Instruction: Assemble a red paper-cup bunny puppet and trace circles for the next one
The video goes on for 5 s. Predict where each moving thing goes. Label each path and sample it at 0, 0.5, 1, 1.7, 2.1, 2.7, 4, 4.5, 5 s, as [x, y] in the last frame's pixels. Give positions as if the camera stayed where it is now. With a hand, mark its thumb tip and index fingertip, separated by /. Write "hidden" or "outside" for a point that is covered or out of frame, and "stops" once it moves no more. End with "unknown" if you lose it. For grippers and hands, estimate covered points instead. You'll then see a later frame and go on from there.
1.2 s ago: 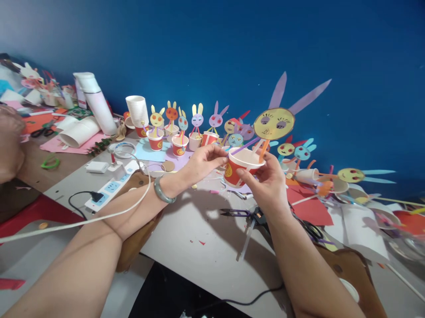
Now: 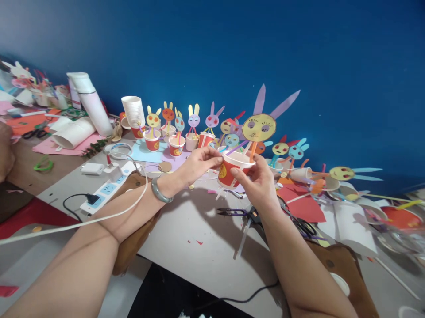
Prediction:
red paper-cup bunny puppet with yellow face and purple ears: [237, 161] [239, 169] [235, 179] [227, 181] [228, 181] [223, 172] [210, 160] stops
left hand: [225, 159]/[220, 158] [230, 167]/[224, 167] [233, 190]/[230, 166] [226, 202]/[220, 171] [220, 185]/[213, 179] [213, 171]/[205, 172] [216, 175]/[210, 158] [213, 174]/[210, 157] [212, 169]/[212, 159]
right hand: [230, 168]/[239, 153] [245, 161]/[242, 159] [236, 163]/[229, 165] [224, 167]/[222, 169] [228, 165]/[225, 167] [220, 173]/[222, 163] [198, 191]/[199, 194] [197, 194]/[197, 198] [217, 175]/[217, 173]

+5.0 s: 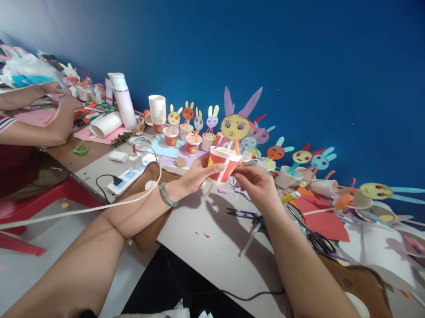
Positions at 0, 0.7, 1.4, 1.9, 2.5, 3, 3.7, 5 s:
red paper-cup bunny puppet with yellow face and purple ears: [225, 157] [229, 163] [228, 161] [231, 160] [219, 170] [218, 173] [214, 177] [214, 180]
left hand: [229, 165]/[228, 157] [231, 172]/[229, 163] [232, 170]/[231, 161] [219, 151]/[218, 148] [224, 159]/[225, 162] [227, 160]/[228, 168] [225, 165]/[226, 168] [228, 174]/[226, 174]
right hand: [232, 173]/[231, 172] [240, 169]/[241, 169] [239, 172]/[237, 164] [243, 170]/[240, 162] [231, 175]/[228, 170] [230, 177]/[227, 175] [227, 180]/[223, 182] [229, 181]/[224, 181]

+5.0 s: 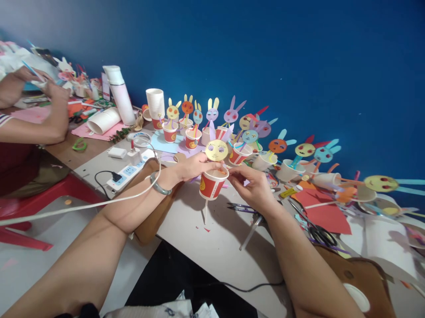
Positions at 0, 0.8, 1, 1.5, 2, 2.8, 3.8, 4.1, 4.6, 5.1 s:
red paper-cup bunny puppet with yellow face and purple ears: [214, 175] [216, 175] [216, 175] [217, 175] [216, 175] [220, 179] [235, 168] [236, 170] [242, 166] [245, 169]
left hand: [229, 169]/[226, 168] [229, 170]/[226, 165] [228, 172]/[225, 165] [231, 171]/[225, 165] [230, 169]/[226, 163] [233, 176]/[228, 163] [224, 167]/[222, 166] [223, 169]/[226, 173] [227, 169]/[228, 164] [229, 177]/[235, 171]
right hand: [229, 175]/[225, 176] [232, 176]/[224, 174] [233, 174]/[225, 175] [230, 170]/[234, 169] [227, 166]/[224, 173] [227, 168]/[228, 175] [247, 165]/[242, 163] [247, 166]/[242, 165] [254, 161]/[257, 170] [254, 165]/[252, 169]

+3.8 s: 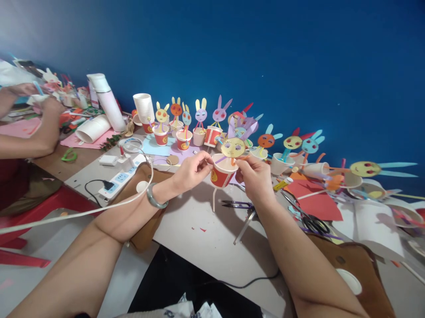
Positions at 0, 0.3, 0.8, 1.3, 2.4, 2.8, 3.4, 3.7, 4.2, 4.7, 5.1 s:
red paper-cup bunny puppet with yellow face and purple ears: [224, 166] [226, 168] [230, 163] [232, 166] [226, 176] [222, 175] [214, 172] [210, 169] [215, 178] stops
left hand: [214, 166]/[212, 165] [213, 168]/[216, 172] [215, 168]/[216, 162] [217, 175]/[222, 169] [219, 170]/[219, 176] [215, 164]/[214, 172] [207, 155]/[215, 160] [201, 146]/[216, 156] [209, 157]/[222, 160] [209, 159]/[222, 160] [210, 156]/[216, 169]
right hand: [236, 162]/[231, 161] [235, 163]/[231, 163] [241, 158]/[245, 166] [241, 161]/[240, 165] [233, 163]/[234, 170] [230, 161]/[230, 173] [228, 164]/[220, 168] [225, 171]/[220, 170] [230, 179]/[226, 178] [228, 178]/[230, 184] [231, 176]/[231, 184]

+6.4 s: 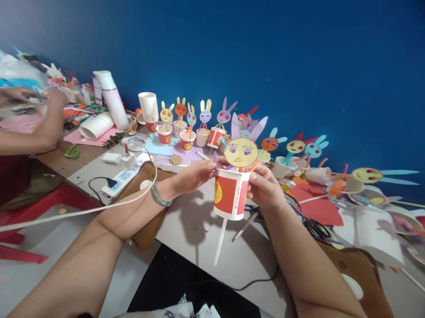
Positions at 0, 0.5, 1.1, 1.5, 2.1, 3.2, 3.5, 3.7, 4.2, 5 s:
red paper-cup bunny puppet with yellow face and purple ears: [233, 179] [222, 176] [221, 166] [220, 163] [212, 154] [217, 158] [218, 160] [215, 158] [216, 159] [220, 163]
left hand: [219, 163]/[225, 173] [219, 165]/[216, 170] [222, 165]/[224, 151] [224, 165]/[227, 161] [214, 151]/[218, 143] [225, 156]/[223, 163] [222, 159]/[227, 149] [220, 156]/[225, 152] [220, 157]/[219, 150] [228, 163]/[230, 155]
right hand: [247, 173]/[243, 176] [235, 178]/[232, 171] [236, 166]/[234, 164] [233, 164]/[232, 157] [237, 161]/[238, 157] [232, 161]/[228, 163] [233, 162]/[231, 161] [242, 159]/[244, 153] [240, 160]/[244, 154] [234, 159]/[233, 166]

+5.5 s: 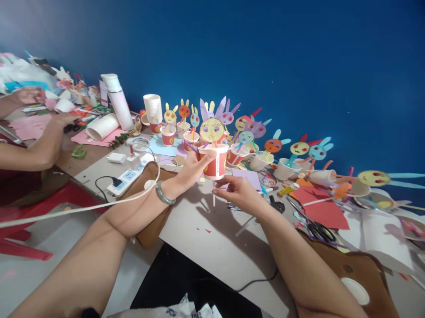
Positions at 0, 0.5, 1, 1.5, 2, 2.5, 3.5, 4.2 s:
red paper-cup bunny puppet with yellow face and purple ears: [213, 154] [220, 148] [223, 148] [222, 147] [222, 147] [226, 149] stops
left hand: [218, 150]/[219, 146] [224, 161]/[219, 143] stops

